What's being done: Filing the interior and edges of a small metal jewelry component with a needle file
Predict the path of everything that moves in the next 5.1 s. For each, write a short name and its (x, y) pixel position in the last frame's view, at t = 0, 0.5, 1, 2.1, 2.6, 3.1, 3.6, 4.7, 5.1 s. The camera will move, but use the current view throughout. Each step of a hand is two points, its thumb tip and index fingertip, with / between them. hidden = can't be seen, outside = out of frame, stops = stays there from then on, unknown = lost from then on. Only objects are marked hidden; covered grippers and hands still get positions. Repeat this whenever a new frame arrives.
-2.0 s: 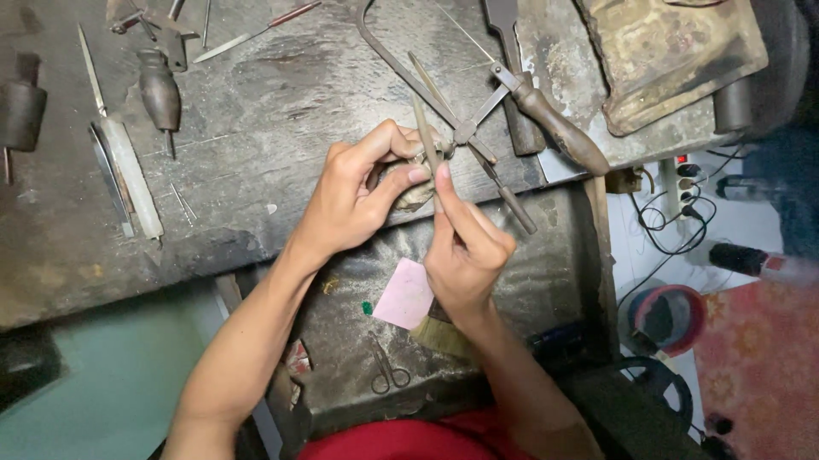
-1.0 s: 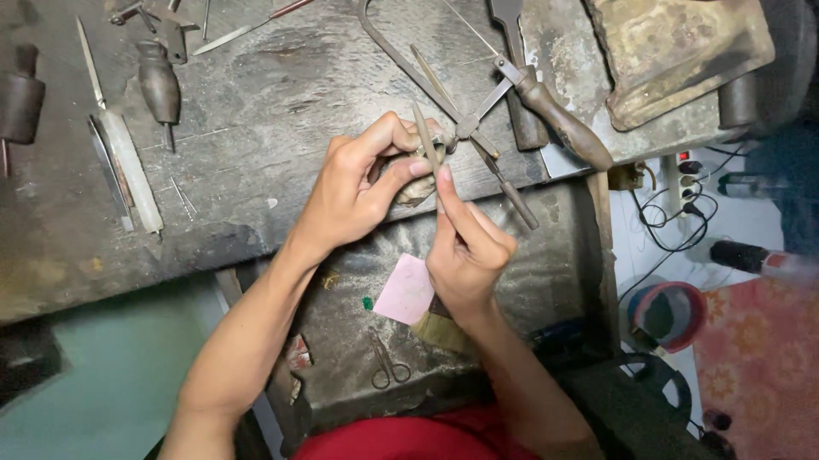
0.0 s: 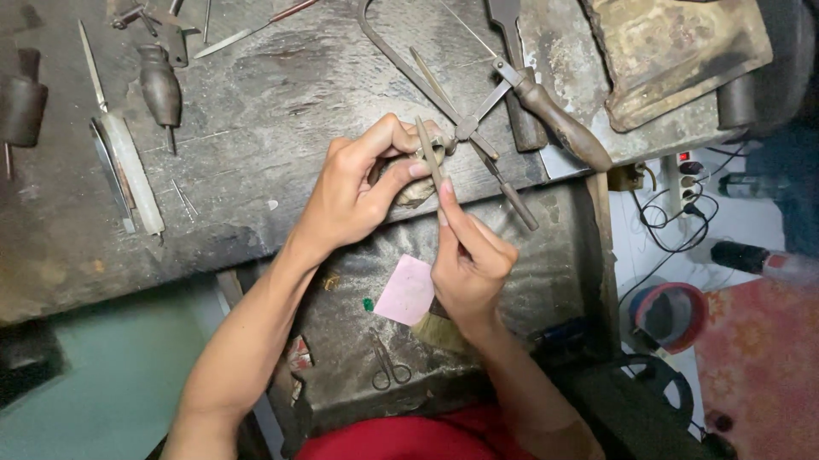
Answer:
metal needle file: (438, 178) (443, 186) (432, 150) (439, 167) (437, 149) (441, 181) (440, 169) stops
right hand: (445, 207)/(442, 184) (450, 213)/(446, 189) (448, 192)/(443, 167) (450, 201)/(445, 178) (447, 189)/(443, 166) (447, 204)/(444, 183) (448, 200)/(445, 177) stops

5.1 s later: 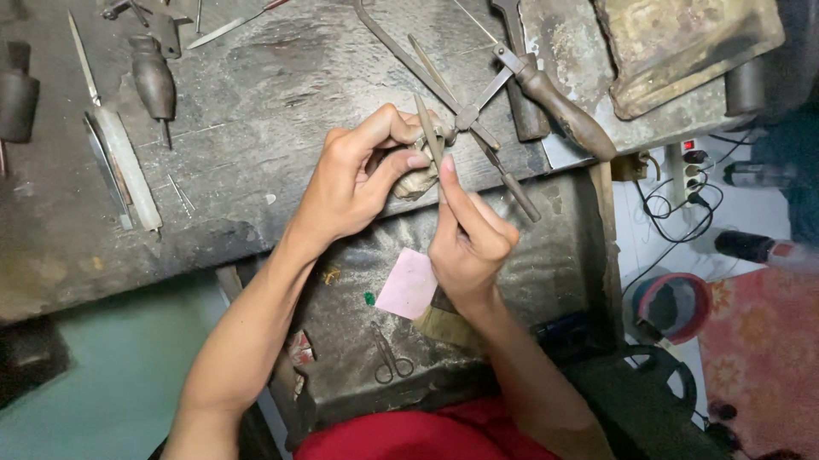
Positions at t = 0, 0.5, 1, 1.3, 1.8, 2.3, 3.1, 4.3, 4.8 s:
metal needle file: (436, 153) (435, 146) (438, 175) (437, 163) (439, 161) (434, 135) (438, 149) (473, 192) (470, 186)
left hand: (429, 150)/(416, 150) (426, 150)/(412, 150) (430, 150)/(416, 149) (426, 152)/(411, 152) (433, 151)/(416, 151) (425, 154)/(410, 154) (424, 153)/(409, 152) (419, 152)/(412, 109) (430, 161)/(421, 108)
right hand: (448, 189)/(446, 166) (448, 183)/(446, 160) (446, 199)/(443, 174) (450, 193)/(445, 170) (455, 197)/(447, 172) (452, 178)/(442, 151) (450, 187)/(445, 161) (480, 229)/(488, 200) (480, 224)/(484, 193)

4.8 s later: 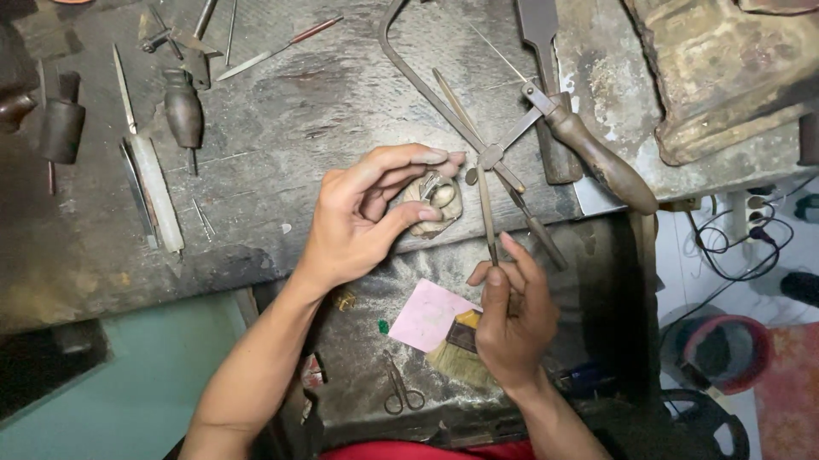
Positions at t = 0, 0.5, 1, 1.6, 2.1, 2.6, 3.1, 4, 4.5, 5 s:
metal needle file: (489, 230) (494, 237) (513, 244) (512, 253) (495, 266) (484, 254) (492, 267) (491, 265) (481, 245) (476, 247)
silver ring: (438, 192) (447, 219) (474, 235) stops
left hand: (442, 211)/(434, 157) (469, 249)/(452, 204) (498, 239)/(469, 232) (477, 267)/(496, 212) (472, 267)/(490, 229) (475, 274)/(486, 228) (478, 264)/(485, 222) stops
right hand: (497, 272)/(504, 238) (504, 278)/(517, 242) (523, 286)/(539, 249) (526, 291)/(526, 268) (513, 298)/(512, 273) (502, 281)/(498, 257) (504, 290)/(499, 270) (518, 289)/(501, 273) (514, 277)/(496, 261) (505, 274)/(491, 258)

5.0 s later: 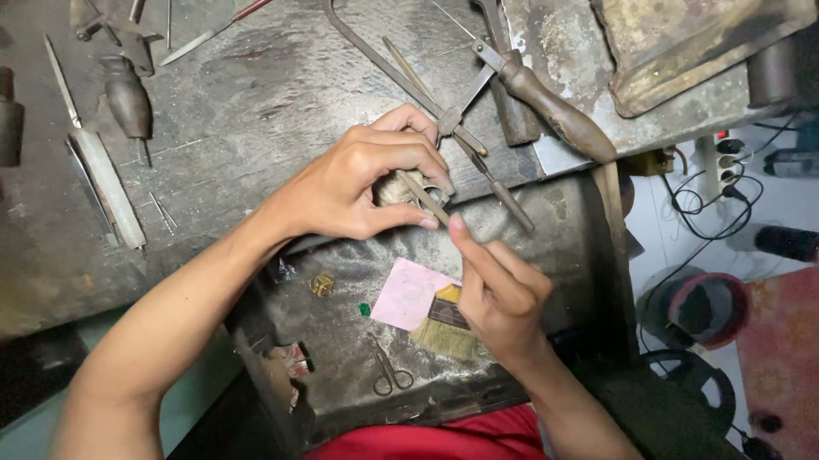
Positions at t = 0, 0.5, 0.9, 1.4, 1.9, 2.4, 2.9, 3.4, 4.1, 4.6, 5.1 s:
metal needle file: (442, 215) (457, 231) (445, 221) (458, 237) (467, 252) (465, 248) (457, 237) (446, 218) (465, 250) (463, 247) (497, 249)
right hand: (473, 240)/(456, 224) (485, 251)/(467, 237) (481, 247)/(460, 232) (487, 259)/(469, 244) (489, 265)/(474, 253) (491, 265)/(473, 251) (484, 255)/(468, 243) (477, 244)/(461, 231) (491, 267)/(473, 253) (486, 266)/(471, 251) (508, 272)/(508, 247)

